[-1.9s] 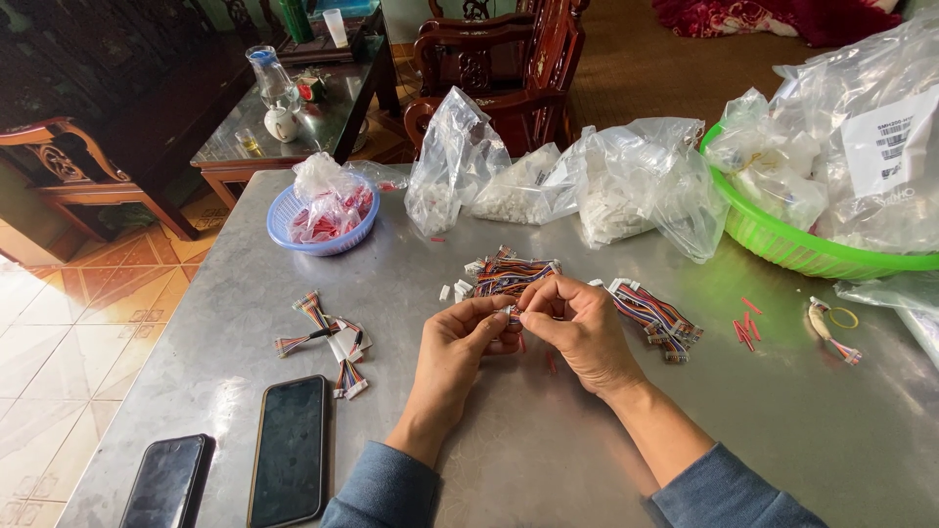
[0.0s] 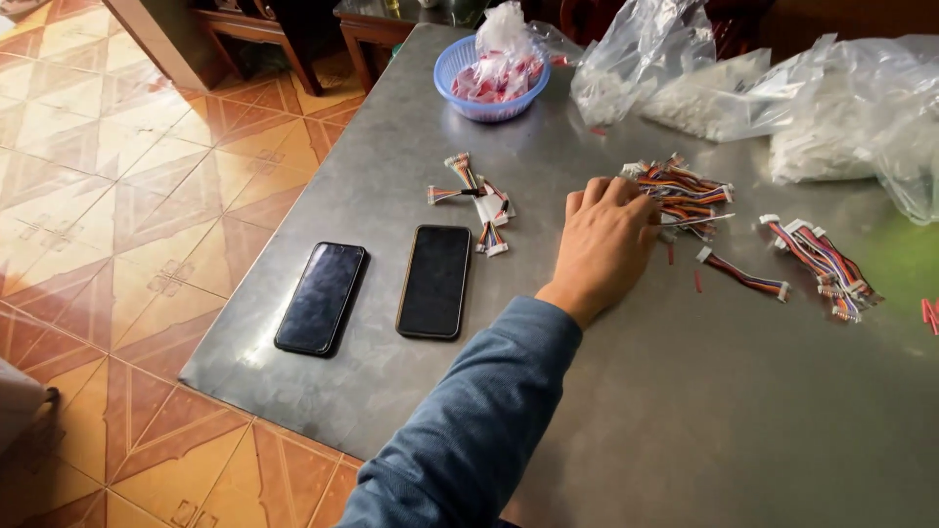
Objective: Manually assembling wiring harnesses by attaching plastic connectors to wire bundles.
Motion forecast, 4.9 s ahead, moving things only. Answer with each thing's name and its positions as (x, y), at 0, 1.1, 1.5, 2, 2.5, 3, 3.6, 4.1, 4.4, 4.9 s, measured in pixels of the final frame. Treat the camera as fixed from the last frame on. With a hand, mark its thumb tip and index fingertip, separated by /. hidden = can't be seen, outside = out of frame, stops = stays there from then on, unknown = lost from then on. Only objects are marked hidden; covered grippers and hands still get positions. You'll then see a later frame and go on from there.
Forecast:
multicolored wire bundle: hidden hidden hidden (738, 221) (707, 201) (714, 211) (702, 230) (705, 219) (713, 212) (710, 208)
left hand: (651, 233)/(651, 220) (665, 206)/(661, 194) (658, 226)/(679, 210) (658, 237)/(680, 222) (681, 231)/(685, 233) (691, 243)/(692, 245) (692, 263)/(691, 270) (697, 239)/(702, 250) (702, 236)/(705, 239) (699, 235)/(697, 242)

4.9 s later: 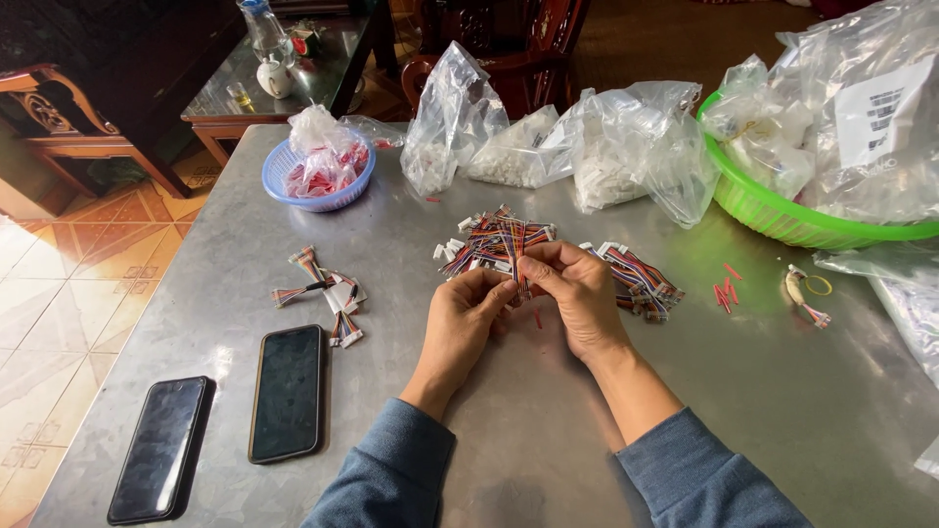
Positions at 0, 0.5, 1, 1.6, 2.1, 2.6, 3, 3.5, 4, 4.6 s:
multicolored wire bundle: (516, 257) (550, 260) (549, 251) (547, 256) (532, 264) (529, 269) (525, 269) (527, 269) (541, 258) (536, 260)
left hand: (515, 282)/(519, 287) (497, 282)/(502, 279) (472, 305)/(475, 292) (509, 279)/(505, 264) (492, 268)/(495, 253) (493, 273)/(499, 250) (493, 278)/(499, 255) (502, 270)/(504, 259) (503, 276)/(505, 257) (502, 280)/(507, 253)
right hand: (517, 256)/(520, 256) (538, 246)/(538, 251) (537, 260)/(541, 258) (522, 268)/(528, 268) (513, 277)/(518, 274) (514, 284)/(518, 281) (509, 284)/(512, 281) (507, 284)/(509, 276) (517, 274)/(526, 272) (514, 277)/(522, 277)

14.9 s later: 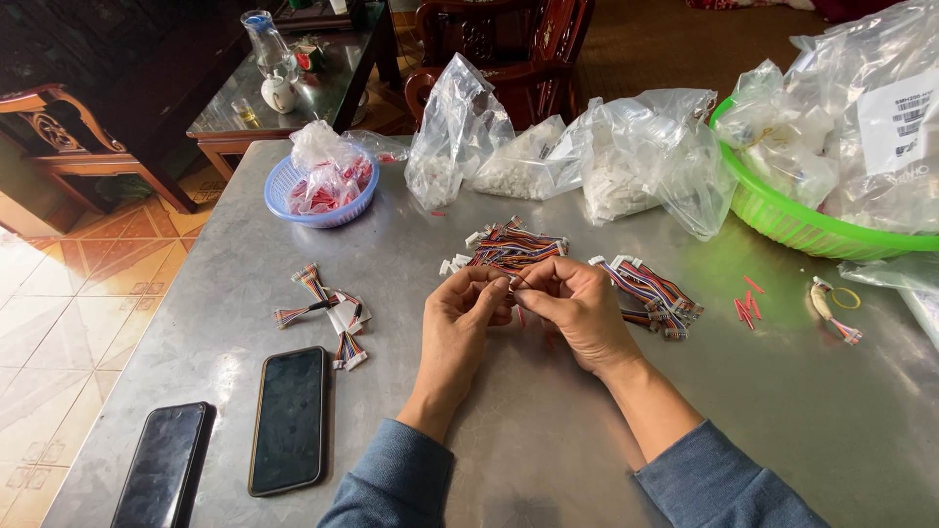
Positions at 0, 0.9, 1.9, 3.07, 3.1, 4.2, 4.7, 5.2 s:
left hand: (505, 281)/(509, 277) (502, 289)/(509, 274) (506, 286)/(513, 277) (505, 295)/(515, 279) (505, 296)/(513, 277) (468, 294)/(470, 285) (523, 302)/(520, 288) (520, 304)/(521, 301)
right hand: (515, 294)/(521, 291) (523, 295)/(527, 292) (519, 291)/(525, 289) (516, 299)/(517, 294) (519, 297)/(520, 292) (551, 279)/(538, 272) (528, 289)/(526, 286) (531, 270)/(533, 284)

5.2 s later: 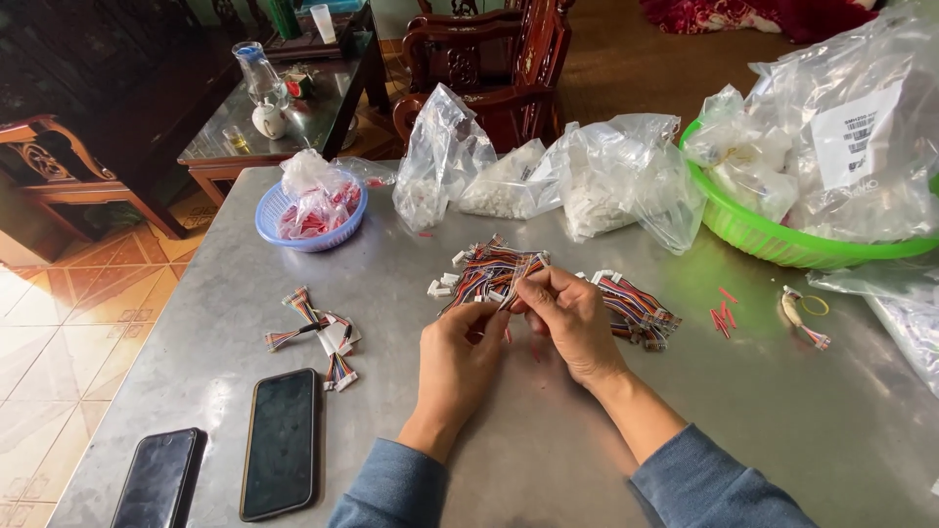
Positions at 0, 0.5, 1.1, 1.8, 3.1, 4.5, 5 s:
multicolored wire bundle: (519, 282) (517, 286) (521, 296) (539, 284) (527, 286) (517, 290) (520, 290)
left hand: (504, 319)/(506, 316) (512, 321)/(515, 321) (513, 322)/(520, 324) (498, 324)/(504, 311) (482, 294)/(487, 287) (488, 309)/(495, 289) (497, 298)/(499, 295)
right hand: (514, 286)/(516, 299) (494, 312)/(503, 319) (509, 288)/(517, 299) (520, 271)/(519, 276) (505, 306)/(508, 304) stops

